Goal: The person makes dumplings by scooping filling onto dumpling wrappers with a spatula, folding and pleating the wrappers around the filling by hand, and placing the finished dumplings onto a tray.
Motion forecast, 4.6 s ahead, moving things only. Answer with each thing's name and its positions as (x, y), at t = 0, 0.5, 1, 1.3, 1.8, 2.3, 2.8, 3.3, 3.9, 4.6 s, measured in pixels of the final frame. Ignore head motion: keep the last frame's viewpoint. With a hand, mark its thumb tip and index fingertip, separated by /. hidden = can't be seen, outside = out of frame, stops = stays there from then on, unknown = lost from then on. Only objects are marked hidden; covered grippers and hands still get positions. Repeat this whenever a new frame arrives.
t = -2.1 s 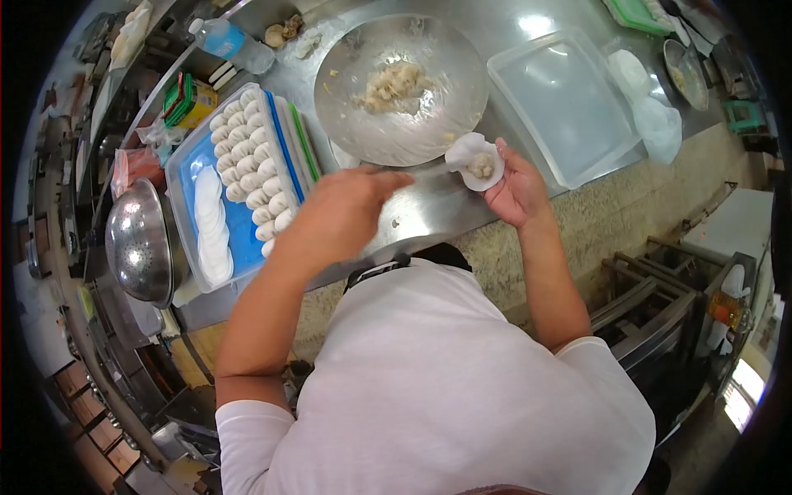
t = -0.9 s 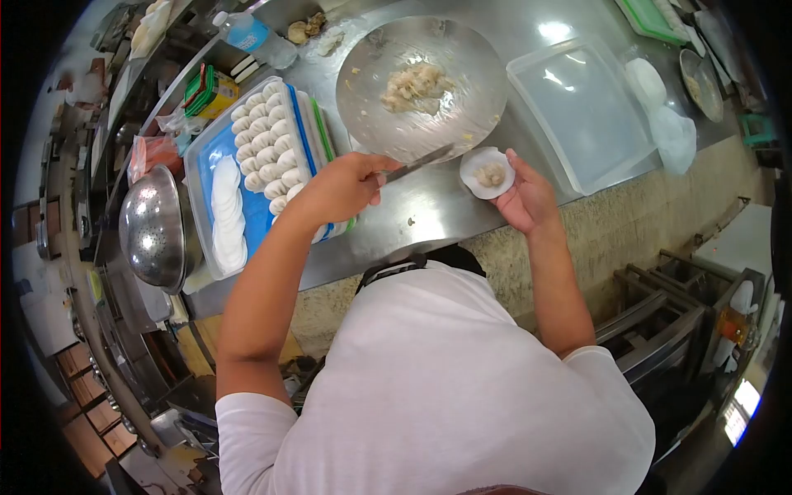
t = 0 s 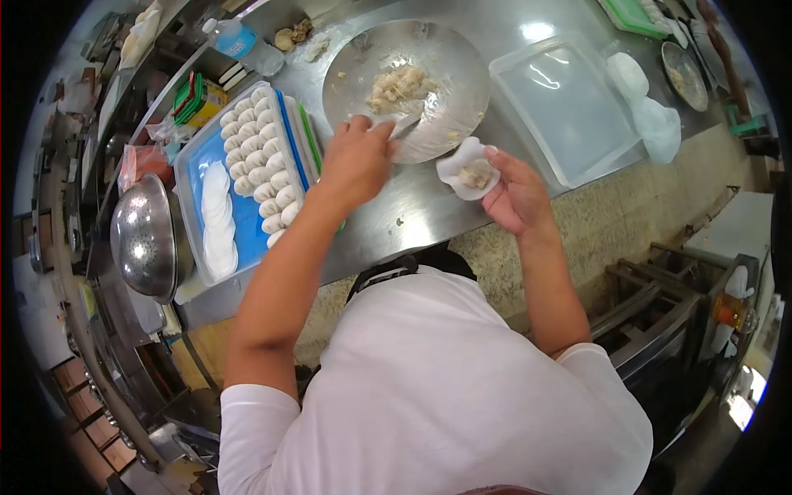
metal spatula: (401, 125) (349, 115) stops
white dumpling wrapper: (469, 170) (390, 162) (250, 266) (226, 275) (202, 292) (209, 293) (208, 284) (215, 285) (205, 281) (215, 280)
left hand: (389, 150)/(391, 129) (361, 187)/(376, 164) (253, 297)/(232, 247) (220, 307)/(199, 270) (196, 334)/(174, 297) (197, 329)/(187, 293) (196, 316)/(183, 286) (198, 308)/(183, 285) (185, 303)/(178, 287) (181, 281)/(192, 268)
right hand: (496, 149)/(473, 145) (409, 194)/(405, 146) (250, 289)/(239, 223) (237, 287)/(222, 266) (207, 304)/(192, 294) (208, 307)/(186, 301) (210, 305)/(189, 301) (206, 304)/(190, 298) (196, 297)/(179, 292) (205, 290)/(191, 281)

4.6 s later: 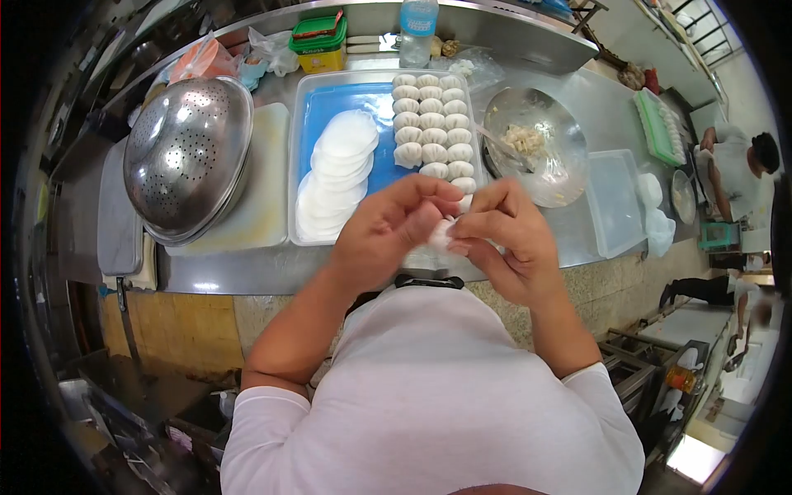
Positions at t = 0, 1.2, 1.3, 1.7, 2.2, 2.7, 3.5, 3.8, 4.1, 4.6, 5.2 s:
metal spatula: (501, 145) (501, 145) (501, 145) (501, 145) (501, 145) (501, 145) (501, 145) (501, 145) (501, 145) (501, 145) (527, 165)
white dumpling wrapper: (444, 235) (383, 171) (401, 173) (414, 171) (408, 171) stops
white dumpling wrapper: hidden hidden hidden hidden (351, 133) (351, 133) (347, 142) (358, 130) (397, 90) (534, 207) (546, 238)
left hand: (443, 214)/(454, 207) (388, 182)/(383, 159) (400, 184)/(399, 162) (411, 180)/(418, 157) (357, 147)/(334, 129) (281, 183)/(269, 173) (280, 182)/(272, 174) (283, 174)/(277, 166) (323, 135)/(302, 106) (562, 210)/(563, 197) (504, 166)/(511, 159)
right hand: (459, 241)/(450, 221) (471, 163)/(465, 168) (465, 171)/(462, 174) (472, 184)/(471, 188) (419, 172)/(426, 110) (350, 157)/(352, 137) (347, 149)/(347, 141) (352, 119)/(354, 114) (390, 73)/(396, 73) (578, 204)/(535, 180) (579, 226)/(565, 222)

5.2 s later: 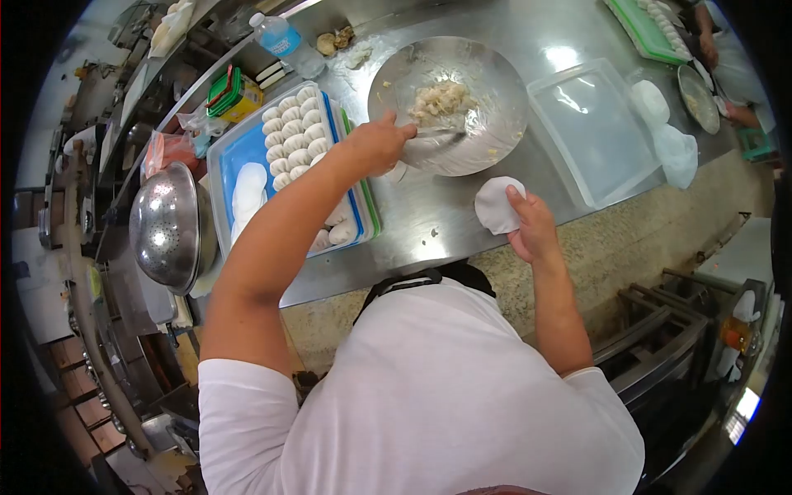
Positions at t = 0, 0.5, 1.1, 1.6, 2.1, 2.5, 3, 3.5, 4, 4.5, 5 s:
metal spatula: (424, 134) (422, 150) (464, 169) (465, 163) (493, 187) (482, 178) (449, 138) (410, 152) (360, 172) stops
white dumpling wrapper: (499, 204) (503, 196) (504, 177) (510, 168) (512, 172) (512, 176) (498, 173) (427, 160) (316, 232) (296, 246) (287, 260)
left hand: (396, 147)/(411, 133) (385, 159)/(401, 141) (420, 192)/(448, 175) (436, 179)/(454, 159) (445, 201)/(476, 186) (438, 195)/(468, 178) (427, 161)/(437, 138) (390, 202)/(398, 161) (281, 277)/(257, 231) (250, 287)/(228, 258) (237, 310)/(213, 274)
right hand: (512, 187)/(495, 186) (520, 176)/(503, 180) (535, 157)/(511, 152) (538, 147)/(516, 143) (544, 154)/(518, 151) (545, 157)/(517, 154) (526, 150)/(501, 147) (440, 201)/(436, 152) (274, 273)/(270, 198) (245, 278)/(239, 267) (252, 291)/(230, 285)

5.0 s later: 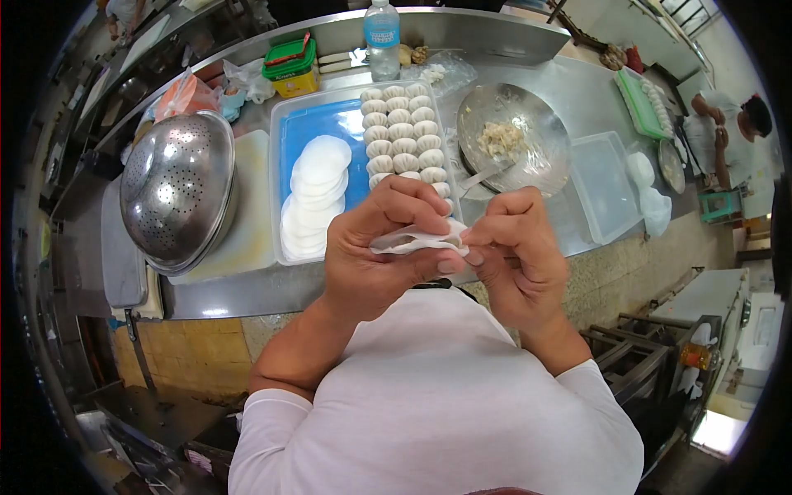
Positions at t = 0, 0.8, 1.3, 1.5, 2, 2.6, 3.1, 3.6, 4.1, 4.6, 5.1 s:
white dumpling wrapper: (421, 240) (431, 238) (442, 229) (445, 224) (454, 217) (455, 215) (447, 230) (418, 193) (409, 196) (365, 145) (368, 201)
left hand: (456, 270)/(443, 219) (464, 274)/(452, 230) (451, 245)/(444, 212) (458, 249)/(451, 215) (453, 234)/(441, 209) (450, 232)/(441, 210) (437, 219)/(432, 208) (401, 183)/(415, 170) (409, 206)/(408, 176) (364, 158)/(356, 121) (368, 210)/(365, 190)
right hand: (467, 252)/(461, 236) (471, 250)/(467, 234) (464, 246)/(462, 229) (467, 236)/(468, 221) (464, 231)/(457, 223) (464, 221)/(467, 208) (449, 221)/(456, 207) (444, 202)/(440, 197) (422, 182)/(425, 200) (390, 124)/(386, 145) (388, 180)/(388, 132)

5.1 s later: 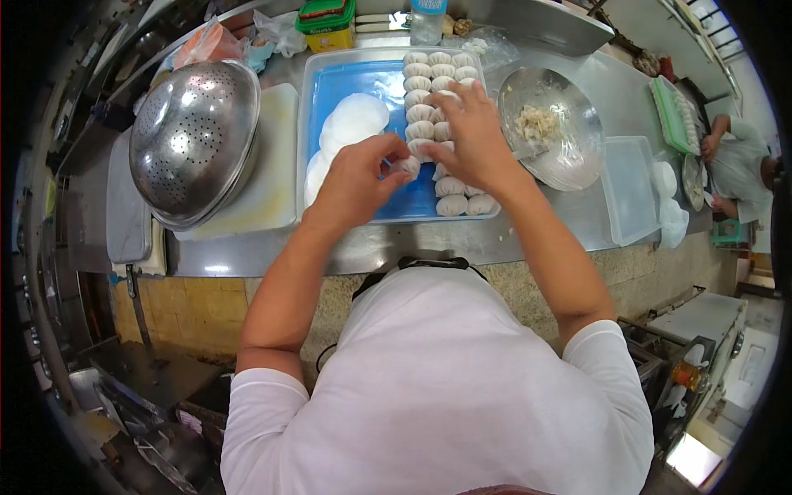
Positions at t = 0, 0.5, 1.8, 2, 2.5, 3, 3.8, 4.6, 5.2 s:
metal spatula: hidden hidden hidden hidden hidden hidden (529, 131) (554, 158) (590, 196)
white dumpling wrapper: (406, 167) (424, 166) stops
white dumpling wrapper: (360, 116) (360, 116) (360, 116) (358, 124) (401, 52) (550, 155) (565, 224) (566, 213) (563, 202)
left hand: (406, 177)/(405, 155) (423, 179)/(426, 149) (278, 162)/(270, 155) (278, 160)/(272, 155) (296, 137)/(288, 120) (585, 169)/(584, 153) (508, 128)/(510, 126) (531, 145)/(535, 146) (561, 204)/(573, 198)
right hand: (429, 147)/(435, 98) (472, 136)/(480, 113) (353, 136)/(356, 128) (351, 126)/(350, 123) (396, 43)/(384, 48) (619, 163)/(563, 135) (603, 214)/(589, 208) (606, 204)/(592, 198) (603, 194)/(587, 185)

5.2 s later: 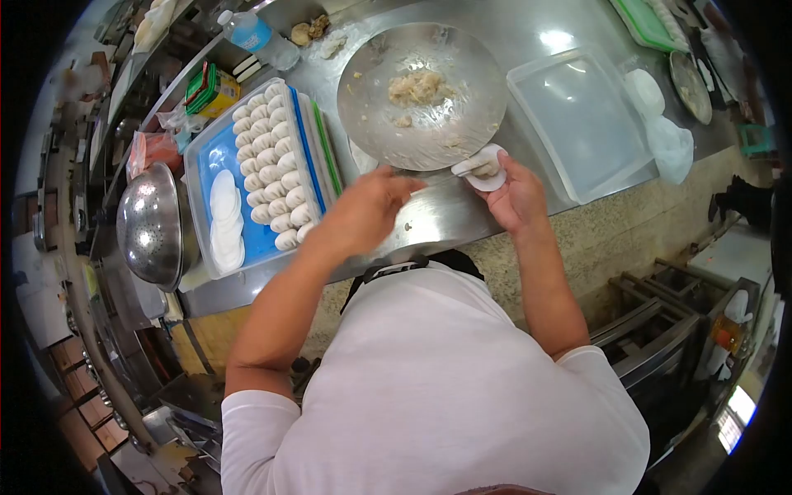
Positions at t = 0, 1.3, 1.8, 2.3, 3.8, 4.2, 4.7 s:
metal spatula: (436, 177) (444, 185) (401, 138) hidden (212, 251) stops
white dumpling wrapper: (484, 167) (483, 174) (474, 178) (378, 171) (191, 324) (199, 320) (196, 308)
left hand: (399, 200)/(422, 184) (373, 198)/(409, 184) (368, 162)/(380, 146) (341, 171)/(363, 163) (212, 346)/(184, 314) (220, 345)/(194, 314) (202, 335)/(189, 304)
right hand: (504, 150)/(481, 146) (523, 151)/(487, 149) (500, 158)/(474, 156) (385, 209)/(387, 163) (207, 337)/(197, 328) (223, 326)/(200, 325) (227, 315)/(202, 314)

